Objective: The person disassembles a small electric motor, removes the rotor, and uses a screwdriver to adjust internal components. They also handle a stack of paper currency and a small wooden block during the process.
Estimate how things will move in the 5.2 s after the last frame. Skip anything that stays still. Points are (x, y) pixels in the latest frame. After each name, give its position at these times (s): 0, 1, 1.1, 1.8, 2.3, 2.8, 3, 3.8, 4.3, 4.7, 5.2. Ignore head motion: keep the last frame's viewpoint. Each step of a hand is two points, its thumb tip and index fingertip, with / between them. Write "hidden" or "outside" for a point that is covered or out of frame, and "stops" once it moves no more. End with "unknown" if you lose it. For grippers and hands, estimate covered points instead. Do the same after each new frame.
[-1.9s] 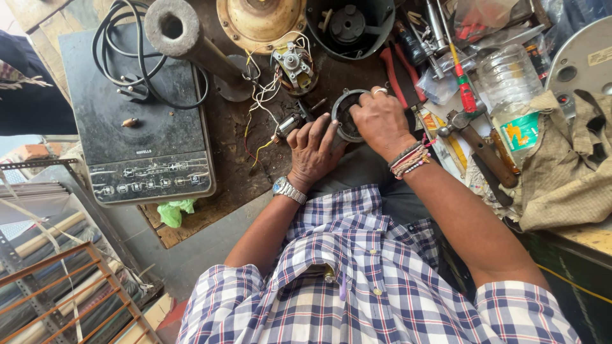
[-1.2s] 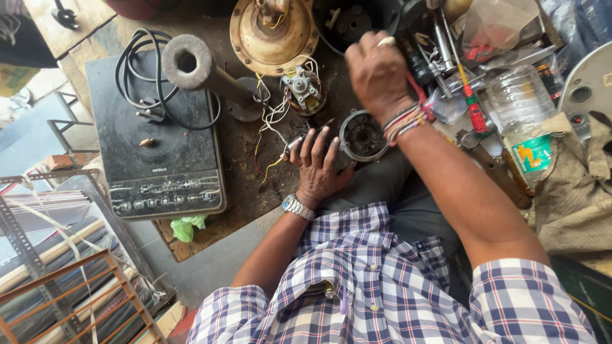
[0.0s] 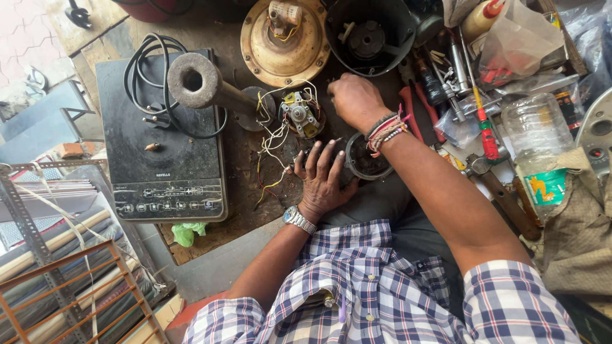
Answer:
round grey metal motor end housing: (369, 156) (369, 156) (369, 156) (372, 144) stops
left hand: (355, 176)/(342, 152) (358, 175)/(346, 149) (358, 176)/(348, 150) (357, 169)/(358, 150) stops
right hand: (336, 98)/(330, 91) (323, 90)/(317, 83) (337, 96)/(324, 84) (391, 155)/(388, 143) (376, 142)/(377, 141) (379, 149)/(377, 149) (380, 147)/(379, 148) (374, 148)/(377, 148) (378, 149)/(380, 148) (380, 142)/(381, 141) (377, 142)/(377, 137)

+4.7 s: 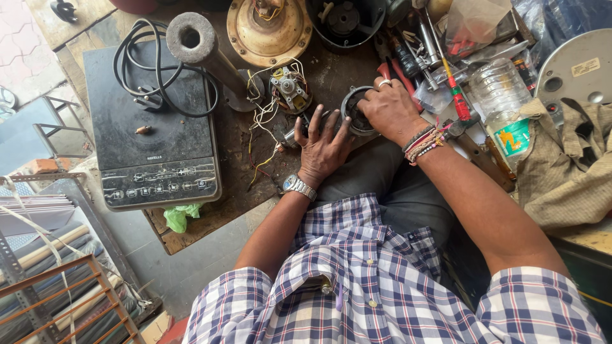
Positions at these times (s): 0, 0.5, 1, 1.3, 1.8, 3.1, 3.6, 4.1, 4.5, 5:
left hand: (350, 138)/(348, 118) (350, 137)/(348, 118) (348, 136)/(348, 118) (348, 137)/(348, 118) (347, 136)/(349, 117) (343, 136)/(349, 119) (343, 135)/(347, 115) (334, 138)/(327, 117) (303, 151)/(288, 130) (306, 153)/(295, 125)
right hand: (369, 107)/(369, 107) (366, 108)/(366, 104) (368, 108)/(368, 109) (367, 109)/(370, 109) (367, 107)/(366, 109) (366, 99)/(368, 100) (373, 100)/(377, 95) (358, 152)/(373, 132) (405, 178)/(415, 168) (406, 171)/(412, 164)

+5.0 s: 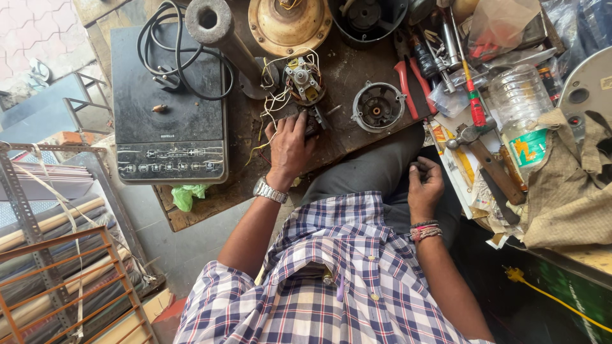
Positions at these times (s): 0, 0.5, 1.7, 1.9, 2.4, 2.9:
left hand: (313, 140)/(303, 110) (320, 141)/(305, 112) (314, 123)/(310, 116) (317, 122)/(309, 114) (320, 126)/(305, 109) (326, 138)/(315, 118)
right hand: (413, 167)/(420, 160) (414, 165)/(420, 159) (413, 163)/(415, 159) (404, 165)/(408, 159) (347, 190)/(346, 191) (406, 171)/(407, 167)

